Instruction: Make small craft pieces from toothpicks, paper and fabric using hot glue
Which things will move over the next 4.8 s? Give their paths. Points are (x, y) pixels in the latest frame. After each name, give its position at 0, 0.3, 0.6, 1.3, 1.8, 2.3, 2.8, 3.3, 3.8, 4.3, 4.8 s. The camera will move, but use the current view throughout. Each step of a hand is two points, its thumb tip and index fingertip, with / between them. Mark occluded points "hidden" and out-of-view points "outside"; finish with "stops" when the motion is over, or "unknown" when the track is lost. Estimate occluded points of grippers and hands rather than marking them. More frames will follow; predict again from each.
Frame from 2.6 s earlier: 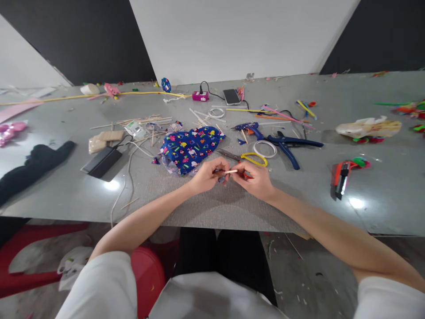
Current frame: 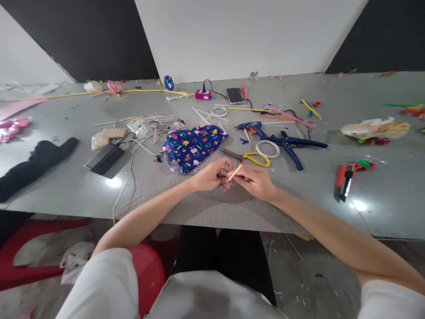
thin wooden stick: (235, 172) (237, 174) (241, 166) (244, 163) (245, 163) (244, 161) (234, 159) (234, 139) (234, 146) (233, 152) (233, 151)
small blue patterned fabric piece: (224, 182) (223, 181) (225, 179) (225, 177) (224, 178) (222, 170) (216, 163) (216, 141) (218, 148) stops
left hand: (231, 183)/(229, 173) (233, 181)/(229, 172) (236, 177)/(231, 170) (234, 174)/(228, 166) (235, 175)/(228, 166) (233, 172)/(231, 168) (224, 161)/(226, 161) (227, 139)/(225, 141) (227, 146)/(226, 146) (227, 149)/(228, 148) (230, 151)/(227, 144)
right hand: (233, 178)/(228, 178) (233, 179)/(224, 175) (237, 173)/(230, 169) (231, 171)/(233, 172) (232, 173)/(232, 174) (244, 160)/(239, 164) (244, 154)/(241, 160) (243, 136)/(244, 145) (241, 145)/(241, 150) (239, 153)/(240, 156) (236, 155)/(232, 154)

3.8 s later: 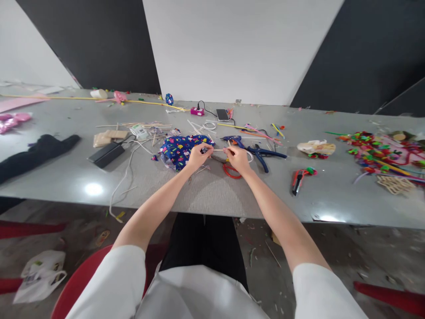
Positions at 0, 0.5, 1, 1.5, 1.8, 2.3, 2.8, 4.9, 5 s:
small blue patterned fabric piece: (206, 151) (206, 153) (208, 150) (209, 142) (209, 144) (210, 146) (216, 150) (216, 147) (216, 147)
left hand: (213, 149)/(213, 150) (213, 152)/(213, 151) (215, 153)/(213, 148) (203, 139)/(207, 138) (208, 141)/(209, 145) (208, 148)/(212, 144) (215, 157)/(222, 145) (212, 152)/(218, 151) (212, 152)/(218, 151)
right hand: (223, 149)/(224, 154) (222, 155)/(223, 159) (219, 156)/(217, 156) (218, 154)/(216, 155) (218, 154)/(216, 154) (219, 157)/(216, 156) (218, 158)/(215, 154) unknown

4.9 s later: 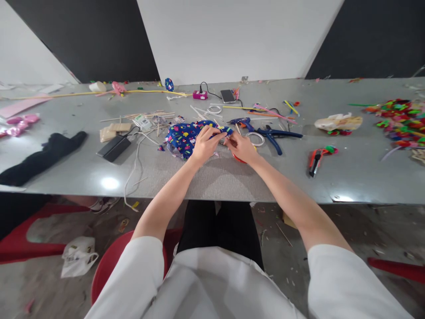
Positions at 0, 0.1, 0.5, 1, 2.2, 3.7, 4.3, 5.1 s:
left hand: (220, 137)/(227, 136) (221, 137)/(227, 136) (216, 129)/(218, 131) (225, 132)/(221, 145) unknown

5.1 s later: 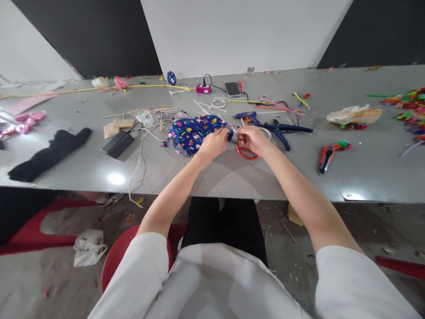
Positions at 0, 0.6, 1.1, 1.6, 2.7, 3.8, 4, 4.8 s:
left hand: (226, 136)/(230, 135) (227, 134)/(231, 133) (227, 132)/(230, 133) (228, 131)/(230, 133) (230, 133)/(232, 135) (229, 134)/(232, 133) (230, 134)/(232, 133) (232, 128)/(231, 130)
right hand: (235, 132)/(241, 135) (233, 127)/(237, 134) (234, 126)/(238, 132) (234, 126)/(237, 130) (235, 128)/(237, 130) (236, 130)/(236, 129) (236, 131)/(235, 129) (238, 130)/(236, 125)

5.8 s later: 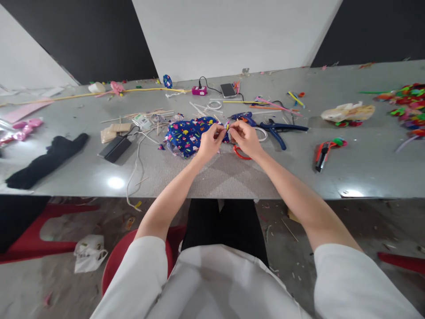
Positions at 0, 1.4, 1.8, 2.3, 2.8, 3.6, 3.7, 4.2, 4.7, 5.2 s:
thin wooden stick: (226, 128) (226, 128) (227, 128) (227, 130) (228, 130) (226, 129) (227, 129) (227, 128) (223, 130) (218, 129)
small blue patterned fabric piece: (226, 132) (225, 132) (226, 133) (225, 133) (225, 132) (224, 132) (224, 131) (225, 132) (218, 134) (212, 133)
right hand: (229, 130)/(230, 131) (229, 132)/(228, 130) (228, 131)/(231, 131) (229, 130)/(230, 131) (229, 130)/(229, 129) (230, 131)/(229, 129) (230, 131)/(229, 130) (231, 130)/(229, 130) (251, 121)/(253, 116) (248, 120)/(253, 118)

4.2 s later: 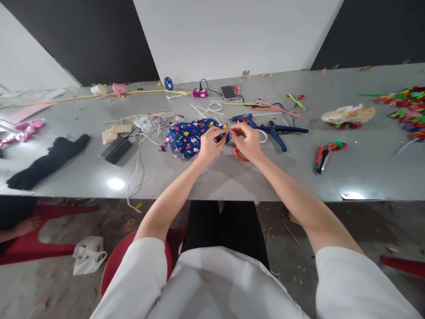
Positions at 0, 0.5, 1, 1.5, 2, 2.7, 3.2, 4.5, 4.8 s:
thin wooden stick: (228, 130) (223, 131) (218, 130) (219, 131) (221, 133) stops
small blue patterned fabric piece: (225, 134) (219, 136) (213, 134) (213, 135) (216, 137) stops
blue hot glue gun: (245, 119) (245, 119) (244, 117) (261, 98) (260, 111) (249, 120) stops
right hand: (231, 132)/(230, 132) (251, 123)/(253, 118) (248, 122)/(253, 120) (261, 107)/(262, 107) (255, 125)/(257, 122) (247, 132)/(253, 129) stops

